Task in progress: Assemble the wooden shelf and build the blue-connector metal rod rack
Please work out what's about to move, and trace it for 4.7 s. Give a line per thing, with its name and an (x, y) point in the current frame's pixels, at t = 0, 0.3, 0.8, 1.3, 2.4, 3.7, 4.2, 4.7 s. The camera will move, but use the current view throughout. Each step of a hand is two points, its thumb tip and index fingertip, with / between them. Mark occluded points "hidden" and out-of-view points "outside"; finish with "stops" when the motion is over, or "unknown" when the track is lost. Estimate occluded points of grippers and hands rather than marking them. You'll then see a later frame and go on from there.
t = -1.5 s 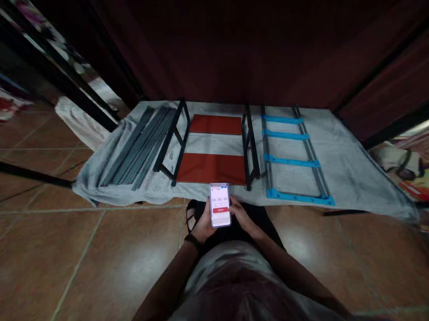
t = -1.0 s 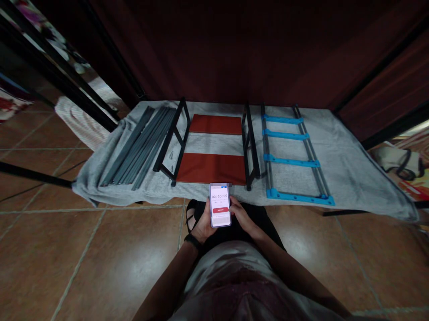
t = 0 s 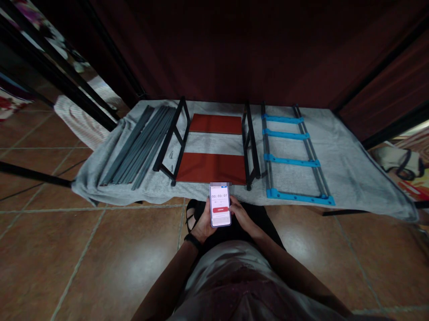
right hand: (229, 210)/(223, 200) (228, 209)/(223, 201) (228, 209)/(223, 201) (229, 209)/(223, 200) (229, 208)/(223, 200) (232, 202)/(224, 204) stops

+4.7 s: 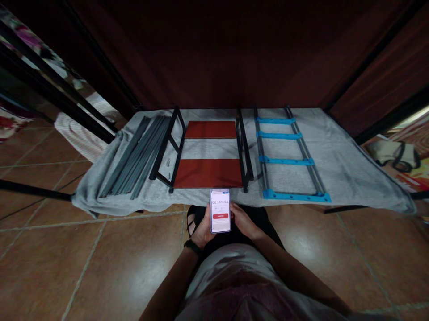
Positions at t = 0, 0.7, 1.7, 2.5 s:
smartphone: (221, 210) (221, 211) (226, 212) (230, 215)
left hand: (212, 204)/(225, 204) (212, 205)/(224, 204) (212, 205)/(223, 204) (220, 210)/(224, 211)
right hand: (229, 205)/(222, 206) (230, 205)/(222, 207) (237, 207)/(228, 208) (239, 208)/(232, 209)

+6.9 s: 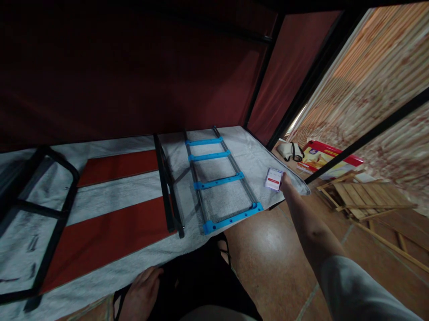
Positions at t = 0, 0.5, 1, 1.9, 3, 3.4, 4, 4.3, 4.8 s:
black metal shelf frame with red board: (113, 194) (113, 194) (113, 194) (111, 205) (112, 203) (113, 202) (121, 199) (118, 200) (116, 200)
red-brown wooden board: (111, 235) (111, 235) (111, 235) (111, 235) (111, 235) (111, 235) (111, 235) (124, 234) (123, 234)
left hand: (155, 279)/(163, 273) (155, 279)/(164, 274) (141, 296)/(154, 288) outside/(31, 301) (21, 308)/(35, 302) (25, 307)/(35, 305) (91, 269)/(101, 254) (128, 217)/(130, 211) (136, 214)/(133, 207)

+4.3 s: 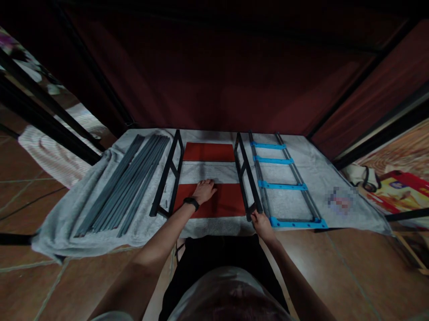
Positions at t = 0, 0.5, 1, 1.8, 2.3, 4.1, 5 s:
red-brown wooden board: (210, 200) (210, 199) (208, 201) (207, 203) (208, 205) (203, 211) (201, 210)
left hand: (215, 189)/(214, 185) (220, 189)/(216, 183) (221, 191)/(218, 186) (220, 194)/(218, 190) (221, 199)/(219, 195) (253, 210)/(265, 201) (251, 207)/(262, 199)
right hand: (253, 215)/(250, 214) (253, 215)/(248, 213) (253, 215)/(250, 214) (255, 203)/(253, 195) (257, 201)/(252, 196) unknown

